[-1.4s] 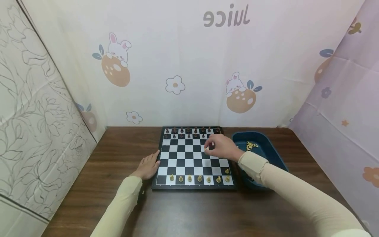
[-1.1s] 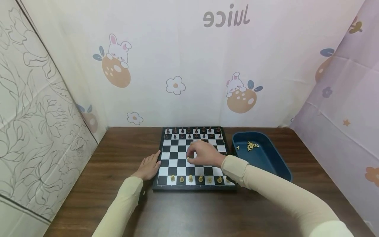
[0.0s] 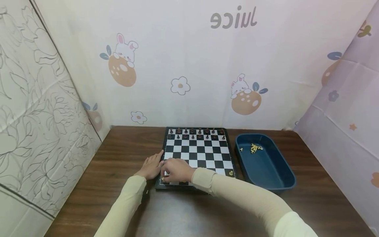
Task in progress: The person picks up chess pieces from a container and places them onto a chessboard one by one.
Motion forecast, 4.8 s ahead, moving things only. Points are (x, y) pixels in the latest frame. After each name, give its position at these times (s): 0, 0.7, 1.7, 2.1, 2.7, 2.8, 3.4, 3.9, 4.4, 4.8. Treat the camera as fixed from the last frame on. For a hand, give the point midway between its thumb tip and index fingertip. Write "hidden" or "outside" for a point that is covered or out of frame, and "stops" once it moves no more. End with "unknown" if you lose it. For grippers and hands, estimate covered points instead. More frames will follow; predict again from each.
gold chess pawn: (241, 149) (241, 149) (241, 149) (241, 149) (241, 150) (241, 150) (247, 150) (242, 150) (225, 164) (221, 171)
right hand: (168, 180) (180, 173) (251, 152) (250, 150) (250, 152) (250, 152) (253, 151) (248, 152) (230, 167) (225, 172)

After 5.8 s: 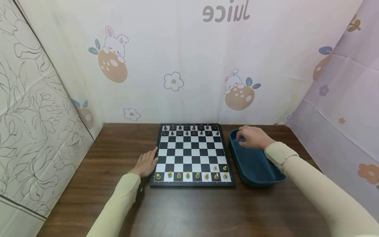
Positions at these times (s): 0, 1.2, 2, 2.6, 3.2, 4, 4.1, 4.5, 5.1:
gold chess pawn: hidden hidden (245, 146) (233, 143) (210, 162) (206, 168) stops
right hand: (245, 143) (252, 145) (253, 146) (241, 144) (215, 164) (211, 169) (214, 167) (229, 157) (255, 142)

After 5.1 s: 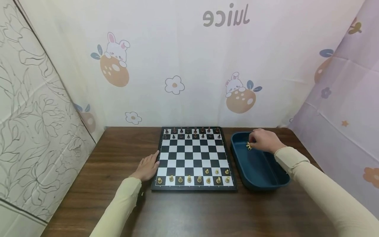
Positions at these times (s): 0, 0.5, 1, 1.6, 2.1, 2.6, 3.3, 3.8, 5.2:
gold chess pawn: hidden hidden hidden (247, 148) (247, 145) (230, 145) (204, 161) (197, 171) (198, 172)
right hand: (257, 145) (260, 146) (257, 146) (257, 146) (256, 145) (237, 146) (209, 162) (202, 172) (245, 146)

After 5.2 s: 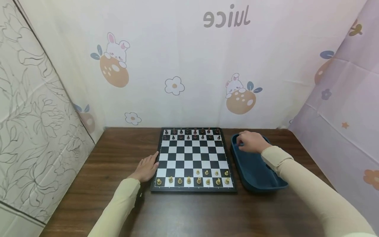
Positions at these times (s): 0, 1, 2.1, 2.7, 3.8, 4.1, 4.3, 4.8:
gold chess pawn: hidden hidden (243, 146) (217, 151) (188, 171) stops
right hand: (245, 148) (254, 146) (251, 148) (224, 153) (192, 172) (194, 172) (200, 167) (233, 153)

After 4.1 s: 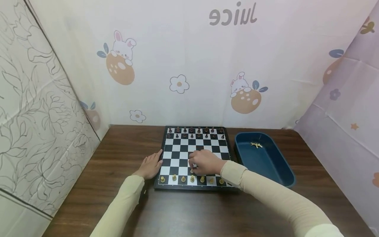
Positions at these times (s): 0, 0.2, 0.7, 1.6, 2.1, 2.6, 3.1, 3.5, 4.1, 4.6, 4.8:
gold chess pawn: hidden hidden hidden hidden hidden hidden (252, 144) (251, 142) (237, 143) (212, 151) (202, 156)
right hand: (197, 171) (204, 166) (237, 152) (262, 145) (263, 147) (264, 146) (263, 146) (261, 145) (246, 143) (218, 151) (207, 156)

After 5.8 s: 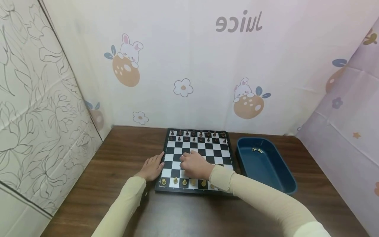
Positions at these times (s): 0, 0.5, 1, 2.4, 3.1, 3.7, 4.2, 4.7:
gold chess pawn: hidden hidden hidden hidden (255, 149) (253, 149) (240, 148) (217, 150)
right hand: (189, 172) (200, 165) (238, 150) (264, 151) (264, 151) (263, 149) (249, 148) (223, 150)

